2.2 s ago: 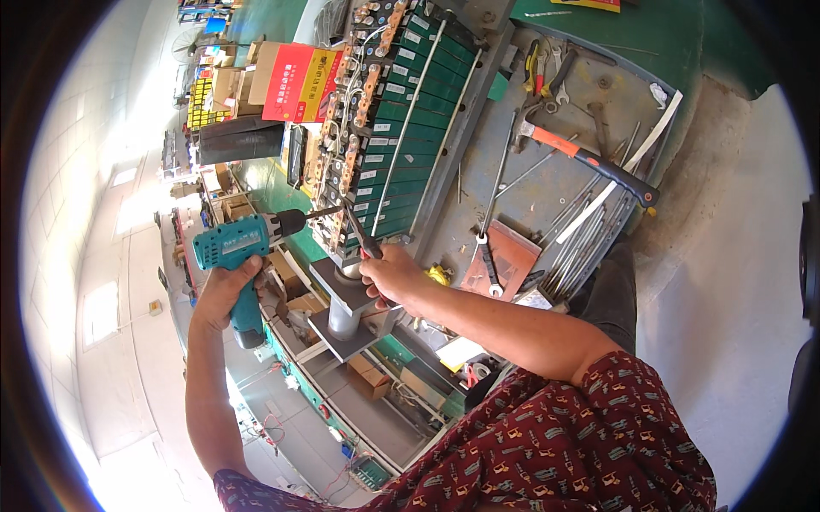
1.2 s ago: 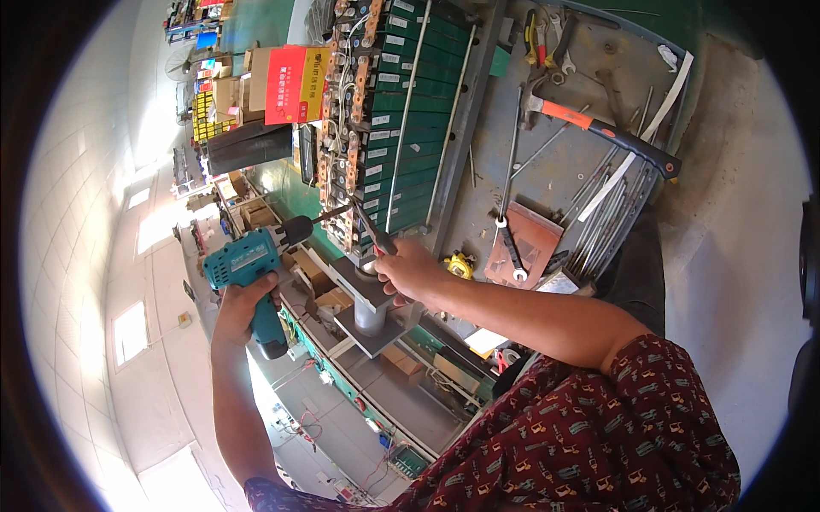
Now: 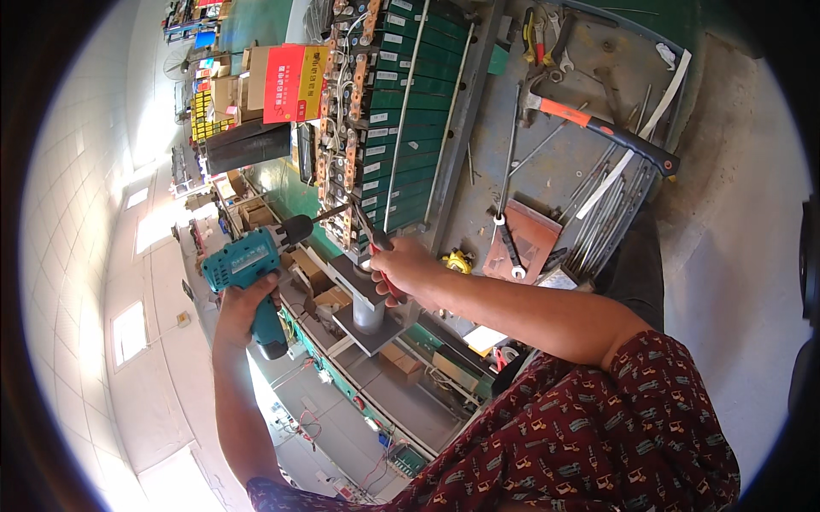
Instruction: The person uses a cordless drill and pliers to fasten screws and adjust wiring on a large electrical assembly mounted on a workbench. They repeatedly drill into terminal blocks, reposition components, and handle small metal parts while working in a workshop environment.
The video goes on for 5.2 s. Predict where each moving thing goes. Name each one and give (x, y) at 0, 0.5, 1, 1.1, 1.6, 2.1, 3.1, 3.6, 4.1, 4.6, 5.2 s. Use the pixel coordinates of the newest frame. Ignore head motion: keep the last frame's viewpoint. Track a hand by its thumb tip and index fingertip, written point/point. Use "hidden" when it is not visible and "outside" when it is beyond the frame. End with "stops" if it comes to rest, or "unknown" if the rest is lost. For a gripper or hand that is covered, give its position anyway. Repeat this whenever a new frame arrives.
teal cordless drill: (247, 261) (249, 270) (252, 269) (251, 269) (252, 293) (261, 311) (262, 305) (260, 302) (257, 296) (256, 293) (251, 290)
red and black needle-nose pliers: (378, 238) (378, 240) (379, 240) (381, 241) (393, 270) (382, 278) (377, 273) stops
left hand: (274, 276)/(272, 274) (276, 282)/(278, 279) (279, 281)/(278, 275) (279, 284)/(279, 273) (280, 304)/(278, 298) (288, 323)/(287, 316) (291, 316)/(288, 309) (283, 307)/(283, 307) (278, 301)/(278, 300) (277, 300)/(277, 299) (273, 296)/(274, 297)
right hand: (369, 264)/(371, 266) (369, 264)/(371, 264) (373, 263)/(373, 263) (377, 265)/(376, 264) (397, 291)/(397, 293) (384, 299)/(383, 299) (377, 293)/(377, 295) (383, 294)/(381, 294) (385, 291)/(386, 295) (388, 288)/(388, 292) (380, 293)/(377, 294)

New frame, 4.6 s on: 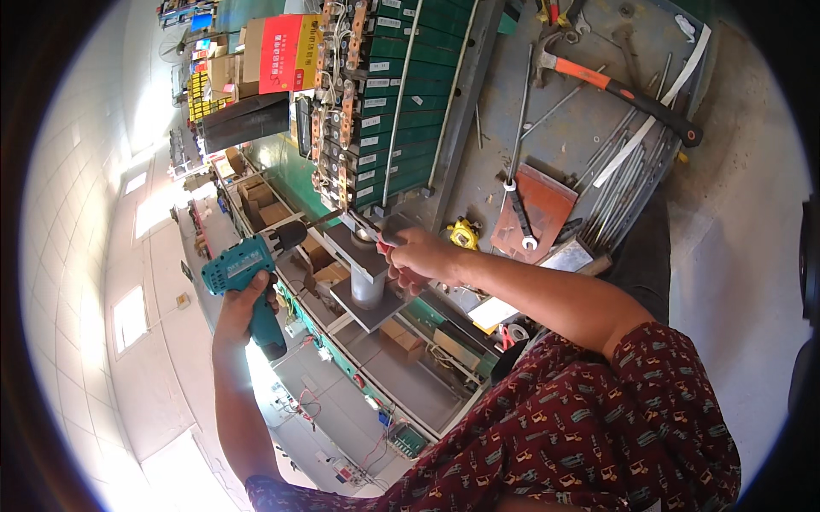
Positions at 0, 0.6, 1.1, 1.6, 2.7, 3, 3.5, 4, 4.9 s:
teal cordless drill: (243, 266) (239, 263) (236, 262) (237, 254) stops
right hand: (389, 258)/(388, 262) (379, 263)/(376, 264) (384, 262)/(381, 263) (389, 260)/(382, 257) (378, 268)/(369, 263) (375, 269)/(367, 262) (382, 257)/(379, 256) (383, 266)/(375, 259) (371, 257)/(370, 261)

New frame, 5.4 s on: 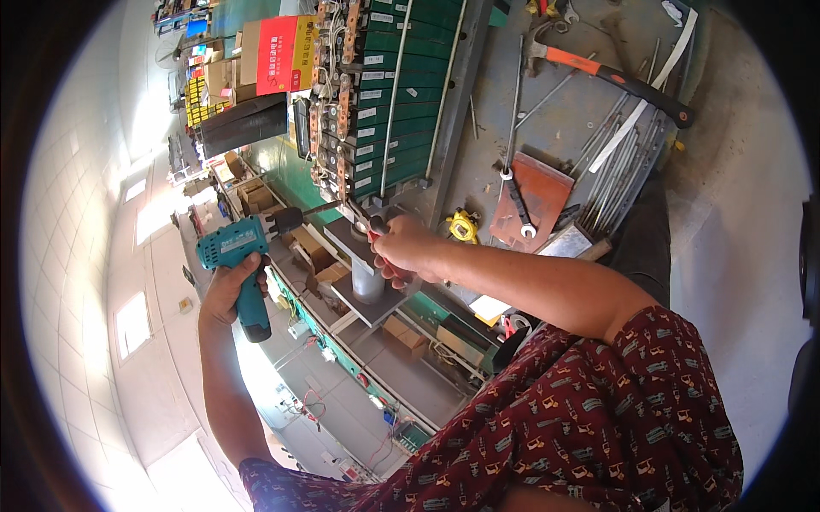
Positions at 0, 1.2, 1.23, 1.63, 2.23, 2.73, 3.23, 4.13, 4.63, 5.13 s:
teal cordless drill: (237, 244) (239, 250) (239, 251) (242, 253) (246, 252) (352, 328) (532, 254) stops
red and black needle-nose pliers: (373, 227) (373, 229) (374, 229) (379, 229) (389, 217) (495, 177) (602, 157) (595, 183) (594, 181) (504, 242)
left hand: (259, 255)/(261, 254) (260, 258)/(261, 263) (260, 259)/(261, 263) (268, 265)/(269, 262) (278, 256)/(277, 253) (392, 328)/(384, 309) (543, 269)/(521, 244) (419, 235)/(402, 240) (420, 237)/(404, 241) (432, 237)/(432, 228)
right hand: (372, 246)/(372, 249) (379, 251)/(377, 254) (379, 251)/(377, 254) (384, 248)/(383, 251) (406, 235)/(394, 233) (530, 201)/(509, 196) (615, 182)/(602, 173) (616, 214)/(600, 192) (614, 209)/(598, 192) (540, 272)/(514, 253)

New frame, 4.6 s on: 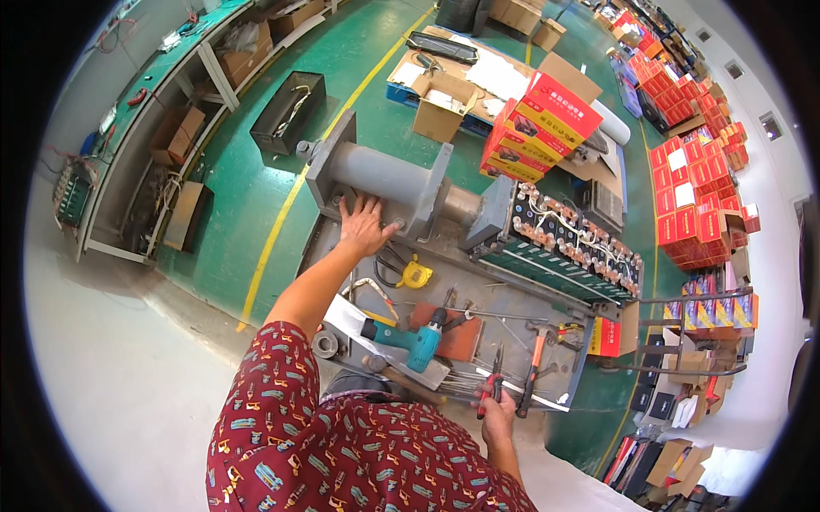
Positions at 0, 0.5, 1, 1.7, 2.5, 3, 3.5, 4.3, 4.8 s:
teal cordless drill: (419, 344) (419, 344) (419, 344) (427, 345) (468, 357) (468, 357) (395, 335) (583, 201) (589, 196)
red and black needle-nose pliers: (493, 381) (481, 355) (500, 357) (527, 360) (521, 367) (510, 355) (527, 338) (514, 279) (518, 274)
left hand: (394, 222)/(381, 197) (457, 283)/(460, 280) (496, 307)/(494, 306) (406, 337)/(418, 315) (523, 315)/(515, 317) (492, 310)/(485, 308) (371, 341)/(391, 314) (562, 229)/(546, 209) (569, 222)/(555, 203)
right hand: (484, 399)/(484, 384) (476, 387)/(471, 361) (499, 387)/(487, 363) (519, 386)/(518, 381) (518, 396)/(511, 378) (507, 387)/(501, 373) (517, 366)/(515, 360) (504, 301)/(501, 285) (507, 295)/(504, 289)

